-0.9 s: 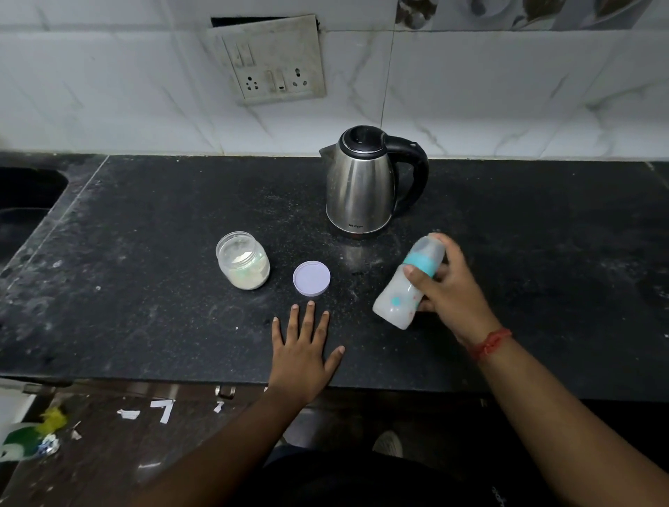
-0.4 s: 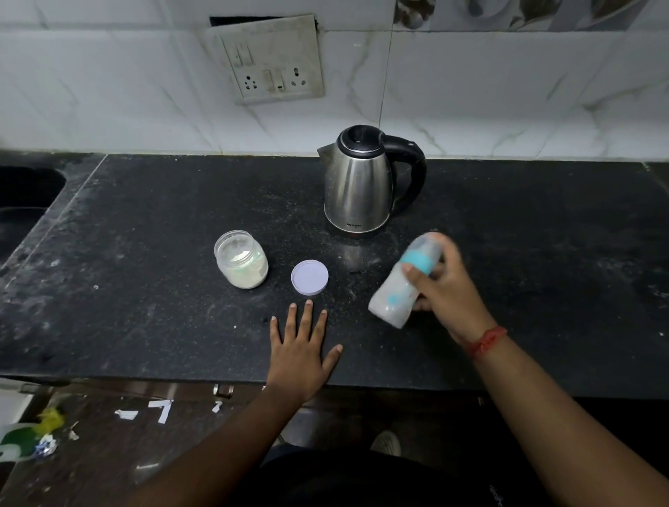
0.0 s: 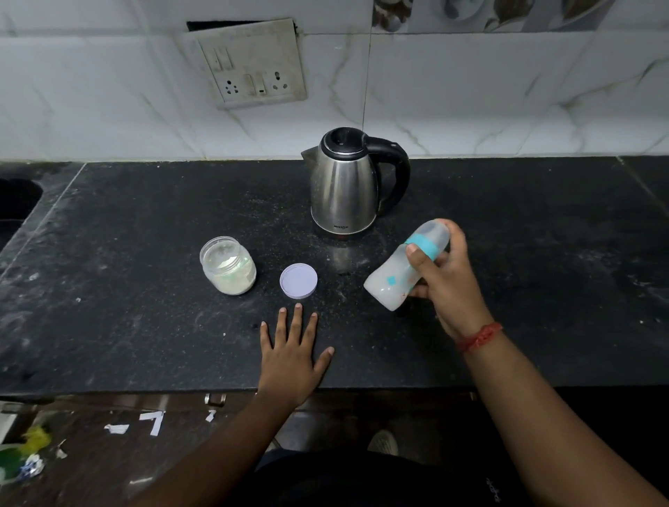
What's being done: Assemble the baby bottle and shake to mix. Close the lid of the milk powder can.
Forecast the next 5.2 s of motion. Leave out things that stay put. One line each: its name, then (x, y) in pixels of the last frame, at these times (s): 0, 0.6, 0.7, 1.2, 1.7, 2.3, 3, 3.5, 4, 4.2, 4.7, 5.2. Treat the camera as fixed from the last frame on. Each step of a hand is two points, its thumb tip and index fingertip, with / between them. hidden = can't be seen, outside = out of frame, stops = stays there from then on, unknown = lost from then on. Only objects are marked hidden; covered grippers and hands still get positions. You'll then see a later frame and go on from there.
baby bottle with teal collar: (407, 266) (399, 262) (394, 260) (383, 256) (370, 240) stops
glass jar of milk powder: (228, 267) (228, 267) (228, 267) (228, 267) (228, 267) (235, 267) (245, 263) (288, 254) (292, 256) (290, 259) (283, 253) (282, 244)
round lavender lid: (299, 280) (299, 280) (299, 280) (299, 280) (299, 280) (289, 280) (295, 246) (301, 224) (296, 237) (295, 242) (288, 229) (288, 225)
left hand: (330, 346)/(312, 316) (329, 344)/(312, 313) (329, 340)/(313, 308) (327, 323)/(311, 290) (290, 255)/(270, 220) (242, 278)/(200, 244) (254, 278)/(228, 244) (306, 267)/(282, 224) (311, 266)/(294, 219) (308, 271)/(296, 224) (301, 264)/(284, 217) (299, 258)/(282, 210)
right hand: (409, 248)/(431, 222) (387, 257)/(423, 223) (378, 263)/(405, 232) (371, 269)/(393, 235) (316, 250)/(321, 219) (291, 297)/(288, 260) (290, 255)/(288, 224) (290, 249)/(310, 233) (293, 260)/(278, 213) (298, 262)/(272, 220) (278, 246)/(304, 218) (286, 242)/(285, 187)

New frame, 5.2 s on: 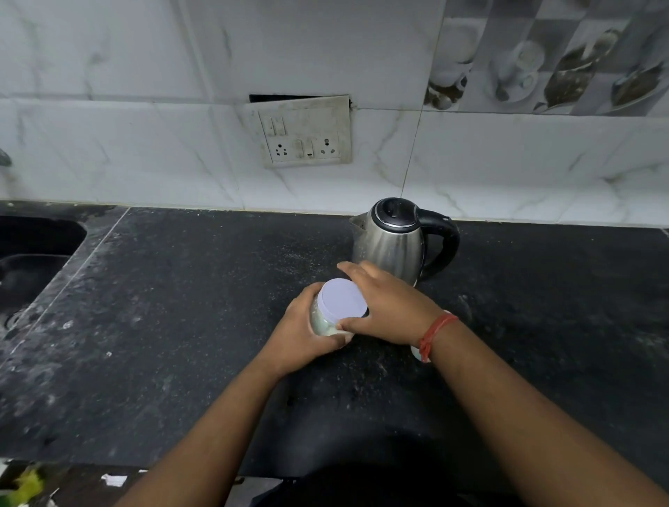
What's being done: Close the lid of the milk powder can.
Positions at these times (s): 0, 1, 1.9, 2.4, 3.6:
glass jar of milk powder: (330, 317) (325, 320) (336, 332) stops
round lavender lid: (342, 301) (333, 304) (336, 318) stops
left hand: (350, 336)/(335, 284) (347, 341)/(333, 289) (351, 358)/(328, 305) (362, 270)/(335, 232) (388, 252)/(366, 218)
right hand: (339, 320)/(339, 260) (317, 312)/(326, 283) (345, 345)/(348, 297) (429, 263)/(438, 237) (441, 249)/(446, 215)

